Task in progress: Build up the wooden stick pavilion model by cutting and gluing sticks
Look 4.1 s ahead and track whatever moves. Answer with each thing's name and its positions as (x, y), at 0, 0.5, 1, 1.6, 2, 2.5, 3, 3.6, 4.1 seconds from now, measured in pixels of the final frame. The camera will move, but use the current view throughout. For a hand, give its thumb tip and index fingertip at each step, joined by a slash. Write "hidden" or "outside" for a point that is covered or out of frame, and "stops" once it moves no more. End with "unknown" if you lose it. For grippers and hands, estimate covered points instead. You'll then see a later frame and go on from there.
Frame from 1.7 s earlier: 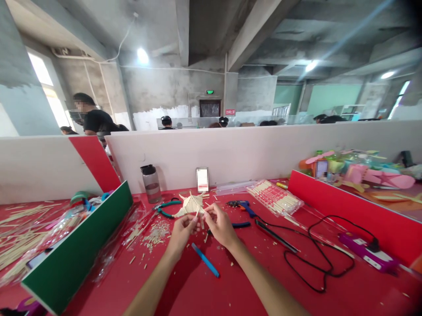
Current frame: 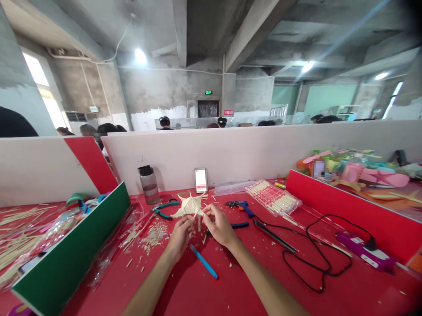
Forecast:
light blue marker pen: (204, 262) (204, 262) (204, 262) (204, 262) (204, 262) (204, 262) (210, 267) (212, 253) (223, 202)
translucent blue marker cap: (193, 248) (193, 248) (193, 248) (193, 248) (193, 248) (193, 248) (194, 241) (197, 232) (208, 206)
right hand: (204, 215)/(203, 215) (204, 215)/(203, 215) (204, 215)/(202, 215) (205, 215)/(204, 214) (213, 222)/(213, 218) (217, 227)/(218, 218) (205, 261)/(201, 252) (207, 242)/(202, 247) (212, 204)/(210, 206)

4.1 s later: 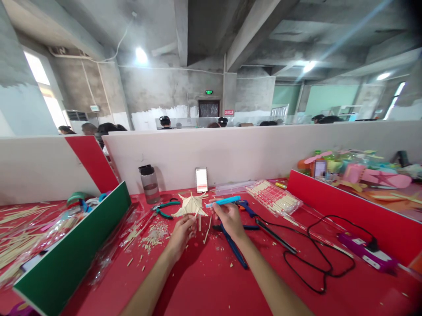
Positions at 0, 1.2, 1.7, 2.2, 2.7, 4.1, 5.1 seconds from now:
light blue marker pen: (224, 202) (221, 201) (231, 194) (217, 197) (220, 207) (210, 214) (209, 214)
translucent blue marker cap: (209, 205) (210, 212) (222, 236) (238, 267) stops
right hand: (213, 204)/(211, 206) (214, 203)/(211, 199) (227, 194)/(227, 201) (217, 204)/(212, 209) (210, 206)/(207, 206) (204, 215)/(200, 214) (204, 215)/(199, 214)

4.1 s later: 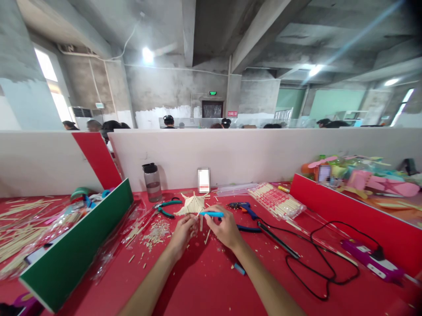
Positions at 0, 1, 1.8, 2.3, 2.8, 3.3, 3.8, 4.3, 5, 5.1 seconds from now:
light blue marker pen: (213, 214) (212, 214) (232, 205) (228, 244) (231, 259) (226, 248) (223, 236) (228, 228) (222, 226) (220, 228)
translucent blue marker cap: (240, 269) (240, 269) (240, 269) (240, 269) (230, 250) (221, 234) (214, 221) (217, 244) stops
right hand: (207, 215)/(203, 214) (207, 215)/(202, 214) (225, 203)/(220, 202) (231, 269)/(222, 248) (240, 279)/(226, 261) (226, 256)/(218, 250) (219, 245)/(216, 240) (221, 230)/(214, 228) (213, 232)/(216, 238) (213, 235)/(216, 241)

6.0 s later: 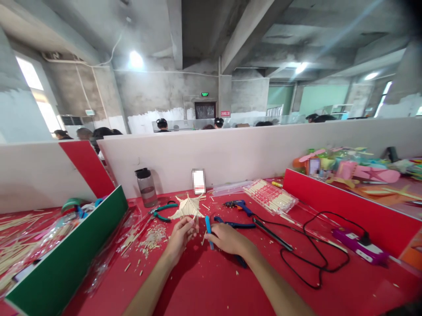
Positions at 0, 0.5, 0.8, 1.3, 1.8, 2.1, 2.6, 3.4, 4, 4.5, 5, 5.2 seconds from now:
light blue marker pen: (209, 229) (208, 245) (204, 250) stops
translucent blue marker cap: (212, 245) (214, 264) stops
dark blue cutting pliers: (229, 225) (229, 225) (229, 225) (229, 225) (229, 225) (229, 225) (229, 225) (229, 225) (225, 230) (215, 227) (212, 223) (215, 216)
right hand: (205, 235)/(209, 240) (205, 247)/(206, 243) (204, 242)/(204, 231) (204, 225)/(195, 220) (204, 225)/(195, 216) (204, 225)/(196, 217) (204, 226)/(196, 217) (215, 217)/(211, 217) (224, 237)/(221, 224) (216, 233)/(206, 220) (216, 224)/(206, 215) (222, 211)/(214, 206)

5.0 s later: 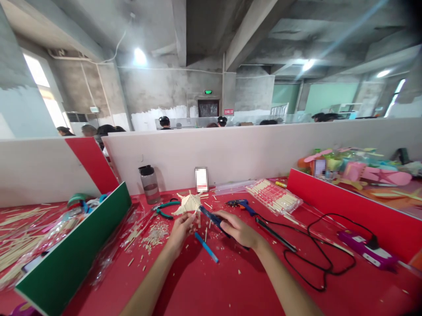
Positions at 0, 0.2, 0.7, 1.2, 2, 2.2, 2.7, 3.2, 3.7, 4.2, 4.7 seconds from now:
dark blue cutting pliers: (219, 221) (221, 215) (222, 216) (219, 219) (219, 227) (217, 228) (218, 227) (217, 228) (217, 227) (217, 228) (215, 232)
short wooden stick: (195, 213) (195, 213) (195, 213) (195, 213) (197, 216) (199, 216) (200, 217) (201, 221) (201, 220) (201, 221) (204, 228)
left hand: (197, 214)/(196, 220) (197, 214)/(195, 220) (197, 214)/(196, 220) (197, 214)/(196, 220) (197, 217)/(195, 225) (198, 218)/(196, 225) (201, 221)/(198, 228) (202, 223)/(199, 228) (201, 223)/(198, 228) (202, 224)/(198, 228) (200, 233)/(199, 230)
right hand: (219, 222)/(210, 213) (225, 210)/(217, 205) (224, 209)/(213, 215) (222, 216)/(213, 226) (216, 230)/(225, 238) (216, 231)/(225, 239) (216, 230)/(224, 237) (215, 231)/(226, 240) (214, 230)/(225, 241) (214, 231)/(225, 241) (216, 237)/(226, 242)

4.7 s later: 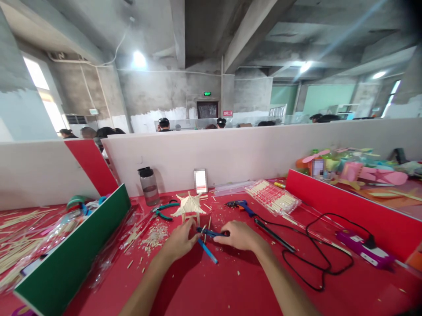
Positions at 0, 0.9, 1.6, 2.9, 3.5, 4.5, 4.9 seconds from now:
dark blue cutting pliers: (214, 233) (210, 233) (208, 234) (207, 237) (208, 236) (226, 223) (225, 226)
left hand: (200, 235)/(198, 232) (198, 235)/(203, 230) (195, 240)/(203, 232) (192, 243)/(202, 233) (195, 241)/(204, 232) (198, 236)/(199, 230) (197, 232)/(196, 233)
right hand: (215, 238)/(225, 243) (211, 236)/(218, 237) (210, 237)/(219, 238) (209, 239)/(220, 243) (211, 238)/(223, 241) (224, 225)/(234, 220) (222, 232)/(230, 218)

